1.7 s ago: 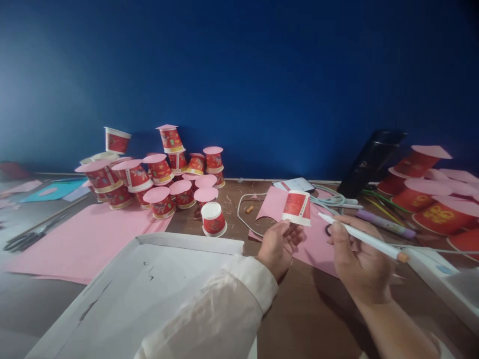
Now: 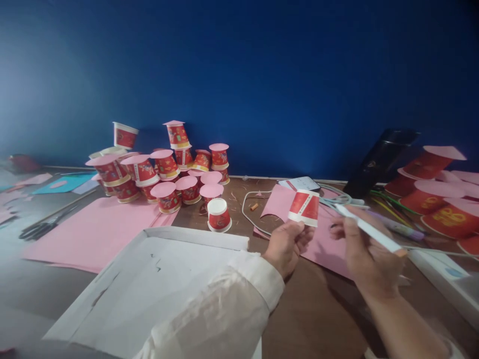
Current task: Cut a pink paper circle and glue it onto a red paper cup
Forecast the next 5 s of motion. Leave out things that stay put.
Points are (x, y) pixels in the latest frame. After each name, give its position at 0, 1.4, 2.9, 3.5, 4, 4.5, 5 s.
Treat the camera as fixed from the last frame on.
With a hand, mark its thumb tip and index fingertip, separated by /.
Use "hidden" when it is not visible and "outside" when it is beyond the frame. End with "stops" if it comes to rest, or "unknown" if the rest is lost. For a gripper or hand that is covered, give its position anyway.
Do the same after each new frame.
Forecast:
white marker with orange end: (369, 229) (343, 234) (340, 232) (340, 232) (341, 232) (356, 234) (348, 232)
left hand: (303, 223)/(307, 223) (315, 222)/(311, 226) (315, 224)/(313, 229) (315, 223)/(313, 229) (311, 220)/(312, 227) (305, 224)/(309, 223) (306, 226)/(311, 226)
right hand: (345, 220)/(345, 205) (320, 225)/(319, 219) (321, 224)/(319, 220) (321, 224)/(319, 221) (320, 224)/(317, 224) (328, 222)/(326, 222) (326, 222)/(323, 221)

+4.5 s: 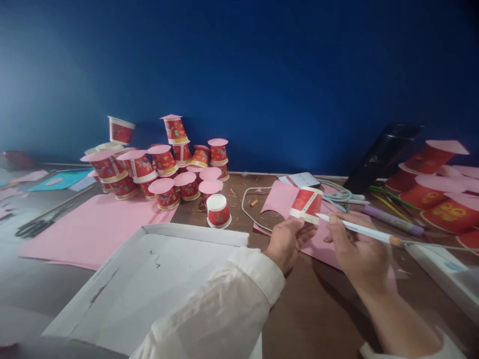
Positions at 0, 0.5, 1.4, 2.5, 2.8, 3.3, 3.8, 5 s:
white marker with orange end: (358, 229) (350, 227) (348, 226) (350, 226) (351, 227) (353, 227) (357, 226) (358, 227)
left hand: (306, 220)/(310, 219) (307, 221)/(312, 221) (308, 219)/(310, 220) (303, 220)/(310, 218) (302, 220)/(308, 218) (301, 219)/(306, 217) (299, 218)/(304, 215) (296, 216)/(301, 215)

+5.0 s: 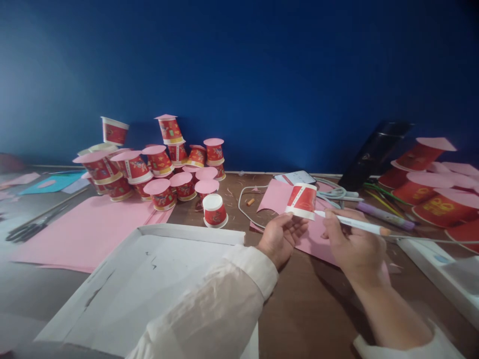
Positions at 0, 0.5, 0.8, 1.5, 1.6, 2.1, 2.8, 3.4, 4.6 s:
red paper cup with white rim: (302, 200) (301, 201) (301, 201) (301, 201) (302, 202) (306, 201) (311, 206) (298, 202) (299, 202)
white marker with orange end: (351, 222) (351, 223) (351, 223) (352, 222) (352, 223) (367, 222) (347, 218) (341, 223) (339, 222)
left hand: (292, 214)/(296, 213) (291, 214)/(297, 213) (290, 214)/(295, 213) (291, 214)/(296, 212) (291, 214)/(295, 213) (291, 213)/(294, 213) (309, 221)/(312, 222) (298, 216)/(300, 216) (300, 218)/(300, 216)
right hand: (328, 213)/(328, 212) (328, 213)/(327, 214) (328, 213)/(327, 215) (329, 214)/(327, 221) (329, 215)/(327, 220) (343, 203)/(339, 200) (334, 206)/(333, 199) (321, 217)/(316, 212) (319, 217)/(315, 214)

